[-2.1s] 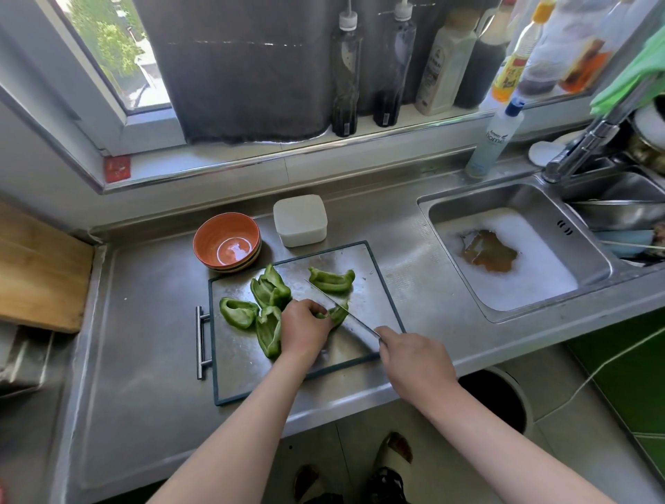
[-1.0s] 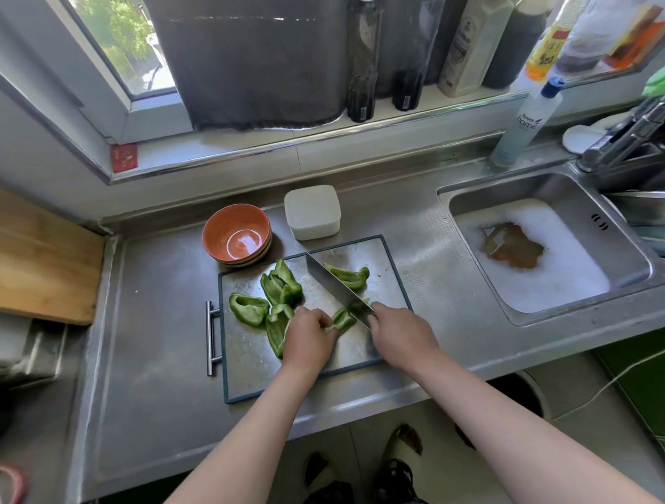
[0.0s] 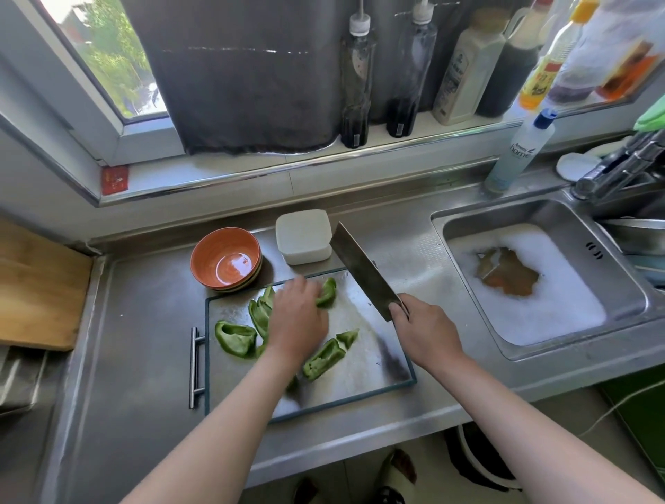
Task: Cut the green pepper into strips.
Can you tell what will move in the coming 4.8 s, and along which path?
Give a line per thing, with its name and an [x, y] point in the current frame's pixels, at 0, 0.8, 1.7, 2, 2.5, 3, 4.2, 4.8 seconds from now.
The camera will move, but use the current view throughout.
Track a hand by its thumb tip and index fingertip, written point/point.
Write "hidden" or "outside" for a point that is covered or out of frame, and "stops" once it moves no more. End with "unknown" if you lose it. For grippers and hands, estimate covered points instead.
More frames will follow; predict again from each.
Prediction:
steel cleaver: [368, 275] [382, 269] [372, 355] [378, 363] [381, 369] [377, 374] [382, 390] [379, 395]
long curved green pepper section: [324, 294] [312, 301] stops
triangular green pepper tip: [347, 338] [361, 293] stops
left hand: [314, 314]/[316, 300] [344, 298]/[352, 286] [326, 365]/[326, 362] [328, 359]/[331, 356] [330, 361]/[332, 359] [310, 383]/[316, 352] [315, 362]/[312, 353] [308, 367]/[310, 355]
right hand: [397, 303]/[398, 318] [408, 297]/[409, 312] [406, 376]/[412, 398] [412, 384]/[416, 405] [416, 393]/[422, 414] [411, 394]/[417, 417] [414, 411]/[425, 432] [412, 414]/[413, 435]

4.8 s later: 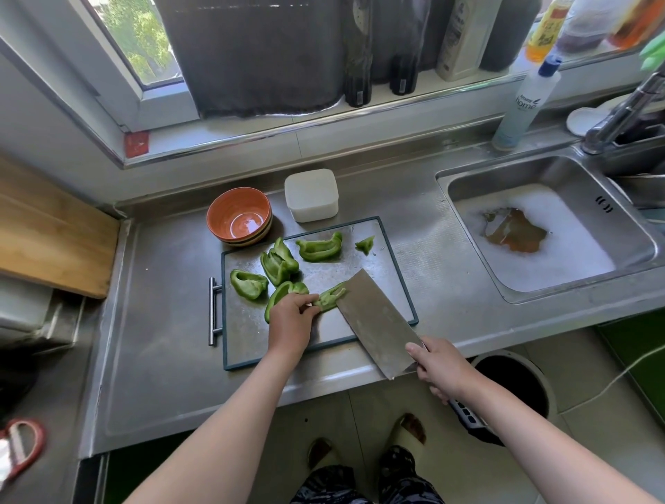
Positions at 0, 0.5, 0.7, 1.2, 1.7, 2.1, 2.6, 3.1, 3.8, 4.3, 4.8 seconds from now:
steel cleaver: [380, 326] [378, 326] [378, 331] [371, 332] [380, 301] [375, 289] [382, 274] [375, 267] [411, 254] [375, 273] [374, 291]
thin pale pepper pith strip: hidden hidden hidden [334, 287] [337, 268] [330, 257] hidden hidden [366, 264] stops
left hand: [315, 306]/[317, 296] [315, 307]/[315, 298] [313, 305]/[314, 296] [312, 308]/[312, 297] [323, 280]/[317, 268] [328, 263]/[322, 262] [322, 297]/[320, 286] [318, 294]/[315, 295] [342, 265]/[357, 255] [332, 298]/[324, 291] [327, 301]/[331, 300]
right hand: [411, 343]/[412, 360] [409, 343]/[409, 361] [409, 346]/[410, 366] [401, 348]/[400, 367] [413, 317]/[416, 336] [409, 304]/[421, 319] [414, 293]/[421, 307] [407, 286]/[413, 304] [440, 278]/[445, 296] [406, 294]/[414, 312] [404, 307]/[410, 328]

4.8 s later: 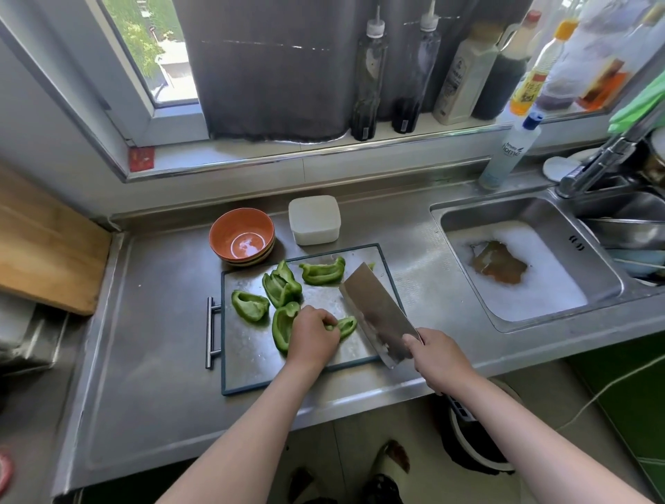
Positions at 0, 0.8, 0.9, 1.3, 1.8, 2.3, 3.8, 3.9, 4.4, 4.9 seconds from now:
steel cleaver: [379, 317] [405, 257] [405, 248] [397, 238] [369, 244] [349, 284] [344, 273] [345, 267] [361, 275] [373, 282]
shorter green pepper section: [344, 326] [357, 248] [364, 238] [358, 249] stops
long curved green pepper section: [323, 272] [323, 272] [323, 272] [323, 272] [335, 270] [334, 301] [336, 303] [335, 304] [335, 318] [349, 332]
left hand: [332, 326]/[335, 324] [343, 256]/[346, 252] [349, 246]/[351, 243] [342, 244]/[350, 242] [322, 272]/[318, 269] [321, 299]/[319, 296] [326, 310]/[320, 301] [338, 312]/[323, 304] [319, 323]/[337, 291] [343, 338]/[343, 328]
right hand: [408, 334]/[414, 355] [428, 281]/[428, 300] [426, 270]/[425, 288] [419, 257]/[421, 274] [395, 265]/[398, 283] [378, 304]/[371, 309] [371, 291]/[375, 304] [372, 286]/[374, 297] [389, 299]/[391, 312] [402, 310]/[401, 324]

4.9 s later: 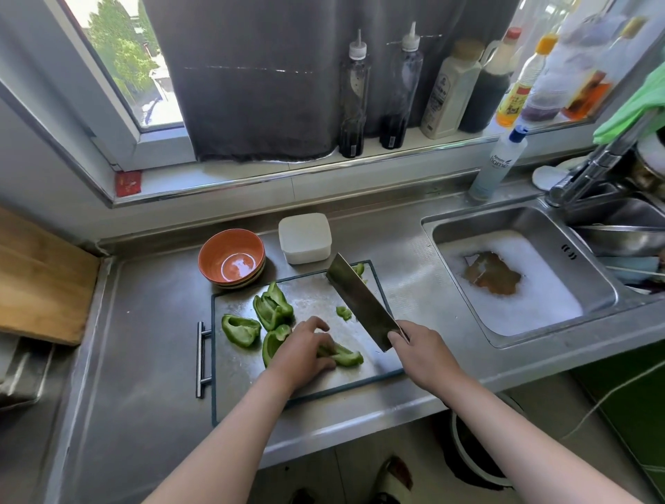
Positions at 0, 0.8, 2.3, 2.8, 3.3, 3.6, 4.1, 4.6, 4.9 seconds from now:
steel cleaver: [364, 304] [366, 313] [352, 322] [343, 323] [344, 316] [339, 313] [331, 320] [325, 308] [326, 298]
long curved green pepper section: [341, 356] [335, 361] [329, 327] [337, 325] [332, 321] stops
left hand: [336, 362]/[336, 350] [330, 357]/[333, 312] [329, 344]/[328, 338] [332, 332]/[331, 327] [323, 329]/[327, 329] [321, 330]/[322, 336] [322, 324]/[317, 333] [326, 325]/[324, 330] [325, 327]/[327, 332]
right hand: [394, 333]/[394, 348] [394, 341]/[399, 357] [386, 343]/[381, 343] [388, 355]/[381, 345] [378, 334]/[373, 336] [371, 332]/[366, 334] [385, 377]/[374, 355] [366, 332]/[354, 323] [357, 323]/[353, 324]

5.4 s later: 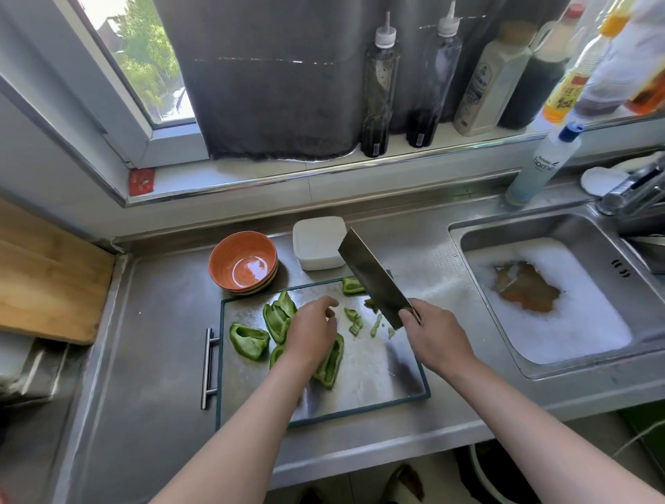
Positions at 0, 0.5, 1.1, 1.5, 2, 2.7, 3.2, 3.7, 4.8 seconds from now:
steel cleaver: [377, 281] [394, 278] [398, 283] [397, 280] [397, 272] [384, 276] [393, 273] [367, 282] [375, 347]
small green pepper scrap: [351, 314] [354, 306] [400, 333] [400, 333] [400, 333] [400, 333] [400, 333] [400, 333] hidden
small green pepper end piece: [355, 327] [355, 327] [355, 327] [347, 312] [339, 307] [329, 301] stops
left hand: [329, 315]/[336, 304] [351, 307]/[350, 305] [356, 318]/[356, 307] [345, 308]/[348, 303] [382, 297]/[383, 291] [384, 345]/[377, 341] [375, 300]/[377, 294] [330, 299]/[334, 287] [331, 363]/[334, 359]
right hand: [407, 310]/[403, 320] [423, 308]/[418, 317] [426, 314]/[423, 326] [425, 311]/[421, 323] [424, 303]/[419, 311] [415, 307]/[412, 317] [421, 305]/[417, 314] [397, 309]/[396, 320] [406, 375]/[410, 396]

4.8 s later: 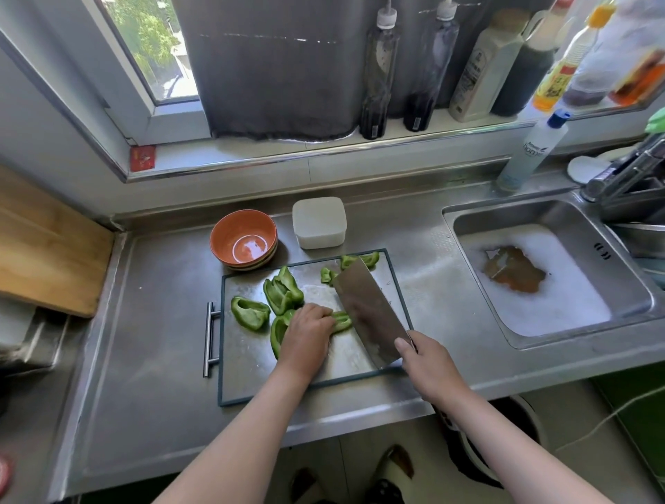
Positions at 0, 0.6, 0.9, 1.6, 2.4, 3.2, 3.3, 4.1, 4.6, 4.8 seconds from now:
steel cleaver: [373, 315] [376, 325] [378, 328] [375, 333] [374, 314] [368, 322] [370, 323] [375, 335] stops
long curved green pepper section: [338, 322] [333, 319] [334, 320] [329, 320] [322, 315] [330, 317] [331, 320] [337, 328] stops
left hand: [330, 332]/[332, 329] [325, 343]/[336, 325] [325, 335]/[336, 326] [320, 333]/[322, 325] [329, 329]/[332, 325] [321, 320]/[324, 307] [320, 324]/[329, 310] [330, 320]/[331, 314] [328, 327]/[328, 321] [328, 329]/[327, 324]
right hand: [402, 341]/[405, 359] [404, 351]/[403, 369] [407, 353]/[407, 369] [403, 356]/[401, 373] [403, 342]/[406, 360] [391, 347]/[389, 365] [394, 346]/[393, 364] [403, 359]/[405, 378] [399, 362]/[399, 378] [397, 362]/[400, 381]

